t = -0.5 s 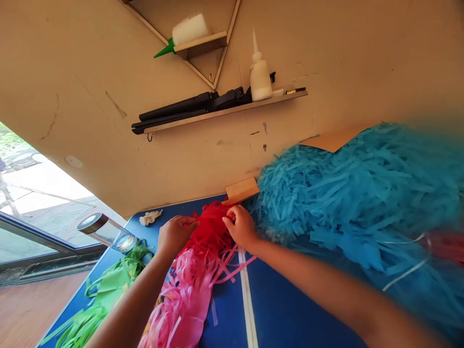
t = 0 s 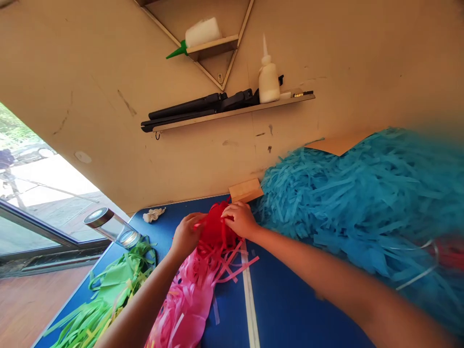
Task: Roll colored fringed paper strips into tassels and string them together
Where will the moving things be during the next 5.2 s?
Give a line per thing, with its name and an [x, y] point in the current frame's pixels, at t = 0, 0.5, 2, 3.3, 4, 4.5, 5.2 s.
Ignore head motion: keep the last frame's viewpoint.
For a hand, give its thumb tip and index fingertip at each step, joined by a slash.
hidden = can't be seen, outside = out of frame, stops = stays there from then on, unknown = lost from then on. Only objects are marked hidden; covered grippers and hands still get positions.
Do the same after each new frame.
red fringed paper sheet: [213, 224] [215, 224] [204, 218] outside outside outside outside
left hand: [204, 220]/[209, 217] [207, 226]/[209, 227] [182, 193]/[181, 194] outside [276, 329]/[262, 319] outside/[246, 331] outside
right hand: [224, 218]/[221, 219] [227, 220]/[223, 221] [245, 232]/[239, 229] outside outside outside outside

